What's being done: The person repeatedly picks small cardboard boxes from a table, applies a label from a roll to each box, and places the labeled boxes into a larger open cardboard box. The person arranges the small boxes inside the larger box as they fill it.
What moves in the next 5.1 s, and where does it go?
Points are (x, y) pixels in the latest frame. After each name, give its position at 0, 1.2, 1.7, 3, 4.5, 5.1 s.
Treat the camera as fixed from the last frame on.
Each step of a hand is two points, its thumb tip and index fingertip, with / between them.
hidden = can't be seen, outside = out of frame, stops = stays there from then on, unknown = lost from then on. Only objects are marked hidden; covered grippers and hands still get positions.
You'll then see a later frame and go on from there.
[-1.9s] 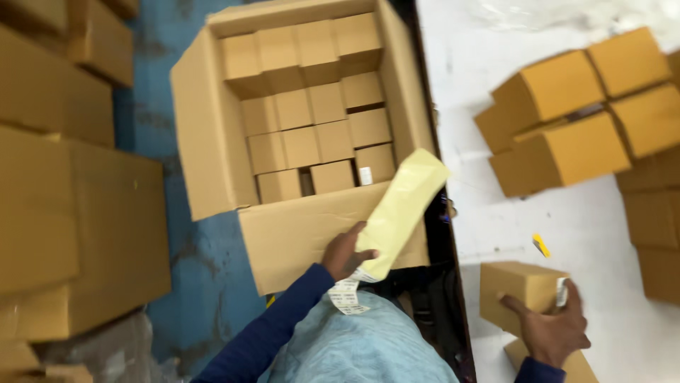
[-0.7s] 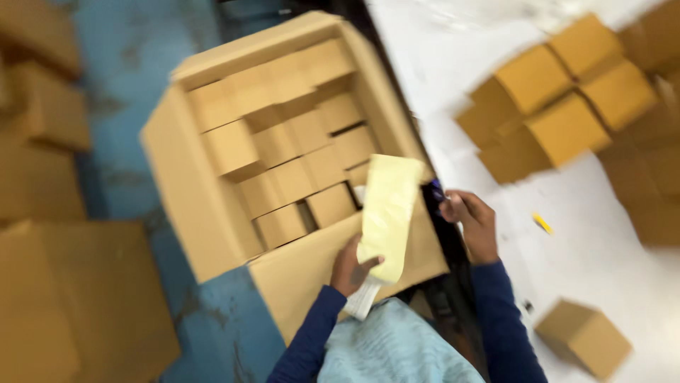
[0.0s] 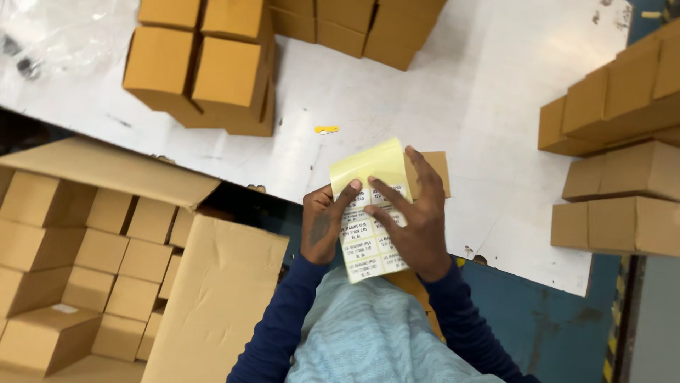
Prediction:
yellow label backing strip: (371, 211) (326, 223) (343, 216) outside (337, 231) (403, 196)
small brown cardboard box: (429, 174) (429, 174) (426, 175) (99, 308) (102, 359) (102, 359)
white printed label: (388, 195) (405, 161) (403, 167) hidden (111, 335) (111, 335)
white printed label: hidden hidden hidden hidden (354, 210) outside
left hand: (358, 184)/(365, 197) (371, 194)/(393, 156) (379, 196)/(406, 161) outside (335, 219)/(340, 216) (394, 178)/(391, 181)
right hand: (368, 208)/(375, 178) (421, 153)/(424, 152) (420, 160)/(452, 131) (90, 311)/(78, 286) (362, 224)/(380, 182) (646, 202)/outside

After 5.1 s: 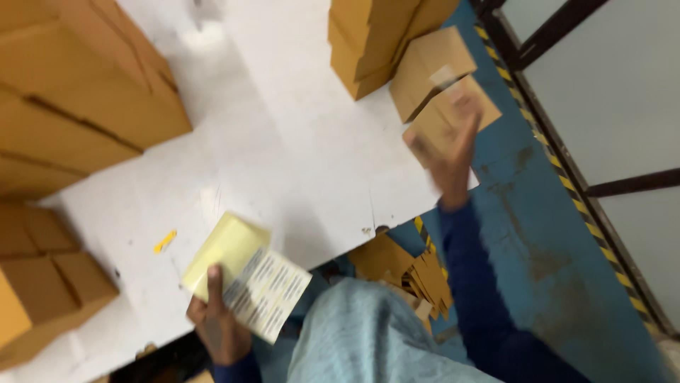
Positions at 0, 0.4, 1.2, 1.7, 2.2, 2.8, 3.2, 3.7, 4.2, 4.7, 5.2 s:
yellow label backing strip: (246, 277) (252, 283) (242, 289) (232, 234) (240, 223) (209, 324) outside outside outside outside (190, 357)
small brown cardboard box: (438, 61) (425, 73) (275, 240) (275, 240) (279, 231) (250, 259) outside outside outside hidden hidden
small brown cardboard box: (459, 115) (459, 115) (459, 115) (459, 115) (459, 115) (459, 115) (459, 115) (459, 115) (459, 115) (459, 115) (456, 152)
white printed label: (443, 77) (447, 31) (268, 222) (278, 219) (276, 213) (253, 219) outside hidden hidden hidden hidden
left hand: (217, 278)/(229, 271) (236, 278)/(230, 281) (256, 326)/(216, 316) (266, 256)/(266, 219) (272, 259)/(264, 218) (245, 354)/(197, 374) outside outside outside outside (174, 327)/(132, 327)
right hand: (409, 139)/(455, 100) (405, 100)/(448, 35) (271, 216)/(276, 215) (276, 212)/(282, 211) (272, 212)/(288, 186) (257, 241)/(242, 205) outside outside outside (297, 160)/(310, 143) (439, 161)/(462, 114)

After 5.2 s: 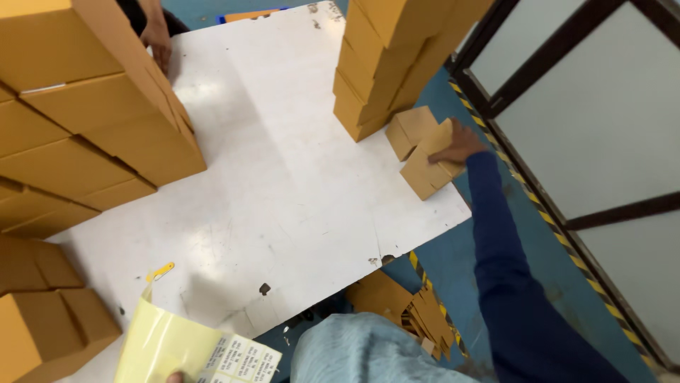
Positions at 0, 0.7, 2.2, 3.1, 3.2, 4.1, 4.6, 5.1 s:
yellow label backing strip: (191, 349) (215, 374) (240, 350) (239, 344) (242, 341) (226, 344) (200, 366) (188, 371)
small brown cardboard box: (444, 151) (301, 236) stops
small brown cardboard box: (410, 131) (410, 109) (366, 128) (271, 190) (271, 192) (256, 203) stops
small brown cardboard box: (421, 179) (421, 179) (421, 179) (421, 179) (421, 179) (301, 227) (303, 219) (303, 219)
white printed label: hidden hidden hidden hidden hidden (231, 326) (210, 350) (259, 257)
left hand: (176, 319)/(137, 320) (190, 334)/(168, 331) (226, 353)/(217, 350) (228, 346)/(212, 338) (232, 344)/(220, 338) (184, 349)/(184, 335) (162, 367)/(165, 353) (217, 342)/(197, 306)
right hand: (429, 160)/(449, 117) (393, 136)/(421, 98) (343, 125)/(382, 116) (292, 200)/(307, 191) (291, 202)/(304, 184) (313, 237)/(289, 204) (217, 337)/(208, 326) (264, 249)/(267, 246)

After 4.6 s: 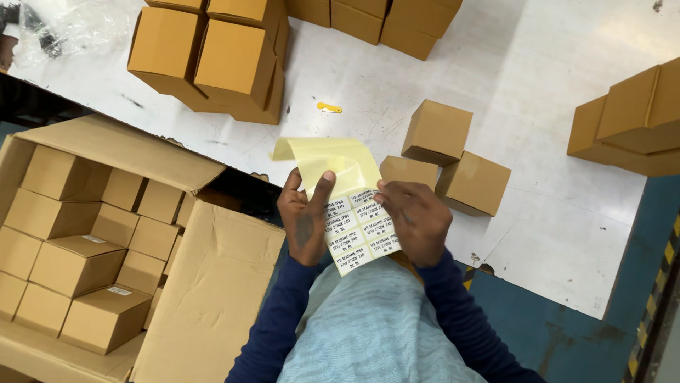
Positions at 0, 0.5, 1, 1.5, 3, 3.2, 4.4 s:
yellow label backing strip: (345, 200) (285, 189) (321, 184) (326, 164) (304, 209) (93, 370) outside
small brown cardboard box: (408, 173) (408, 173) (408, 173) (408, 173) (412, 169) (347, 177) (97, 226)
white printed label: (364, 198) (401, 165) (399, 165) (402, 164) (408, 147) (336, 153) hidden
left hand: (330, 175)/(327, 166) (314, 190)/(329, 153) (362, 189)/(393, 161) (363, 191)/(391, 160) (306, 223)/(289, 212) outside outside
right hand: (377, 194)/(383, 181) (413, 163)/(413, 163) (408, 162)/(410, 163) (410, 160)/(412, 160) (401, 205)/(398, 147) (333, 207)/(320, 141) (116, 243)/(107, 210)

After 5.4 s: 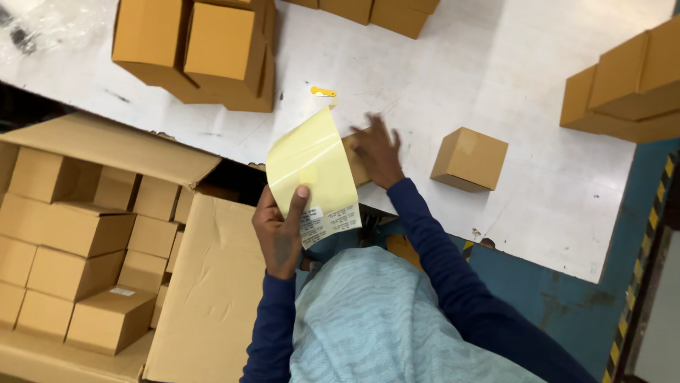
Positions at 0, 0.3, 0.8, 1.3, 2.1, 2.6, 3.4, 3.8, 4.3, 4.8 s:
yellow label backing strip: (313, 179) (229, 200) (228, 231) (277, 228) (240, 231) (309, 220) (301, 188) (299, 191) (301, 202) (219, 311)
small brown cardboard box: (359, 160) (351, 155) (354, 149) (353, 152) (353, 152) (353, 152) (353, 152) (357, 150) (358, 150) (310, 157)
white printed label: hidden hidden hidden (305, 239) (335, 212) (345, 135) (347, 131) (349, 132) (350, 133) (305, 126)
left hand: (302, 191)/(299, 183) (229, 210)/(229, 203) (208, 237)/(204, 224) (254, 219)/(258, 208) (233, 212)/(213, 199) (305, 185)/(317, 142) (324, 173)/(339, 132) (323, 173)/(338, 132) (329, 175)/(333, 130) (185, 318)/(152, 319)
right hand: (350, 151)/(349, 125) (341, 185)/(363, 132) (373, 129)/(379, 130) (311, 234)/(304, 202) (320, 204)/(317, 196) (353, 131)/(356, 130) (354, 126)/(358, 123) (357, 128)/(387, 106) (365, 117)/(375, 117) (329, 177)/(304, 124)

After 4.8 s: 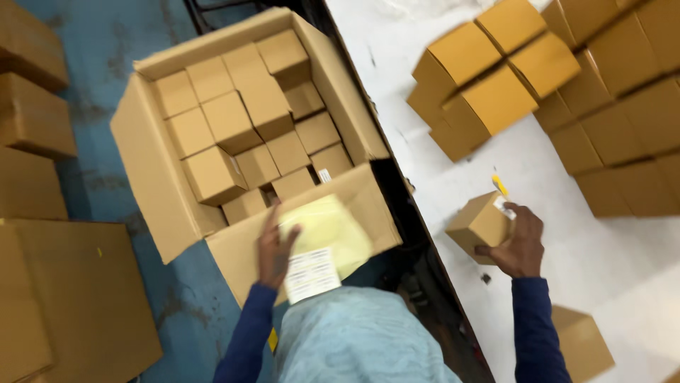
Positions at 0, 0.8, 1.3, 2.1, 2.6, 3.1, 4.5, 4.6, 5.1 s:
yellow label backing strip: (319, 247) (221, 252) (216, 248) (228, 204) (351, 179) (482, 259) (431, 225) (434, 232) (457, 201)
small brown cardboard box: (481, 227) (310, 81) (304, 80) (309, 89) stops
small brown cardboard box: (580, 343) (580, 343) (580, 343) (580, 343) (575, 328) (478, 254) stops
left hand: (299, 226)/(280, 203) (192, 253)/(171, 252) (196, 248)/(180, 243) (213, 198)/(185, 189) (349, 172)/(319, 149) (483, 235)/(473, 227) (421, 231)/(435, 188) (426, 237)/(463, 212) (456, 239)/(496, 227)
right hand: (477, 251)/(506, 206) (321, 71)/(327, 61) (308, 93)/(321, 82) (369, 177)/(373, 176) (571, 313)/(617, 367) (556, 287)/(584, 290) (520, 245)/(522, 244) (511, 242)/(512, 242) (511, 239)/(514, 238)

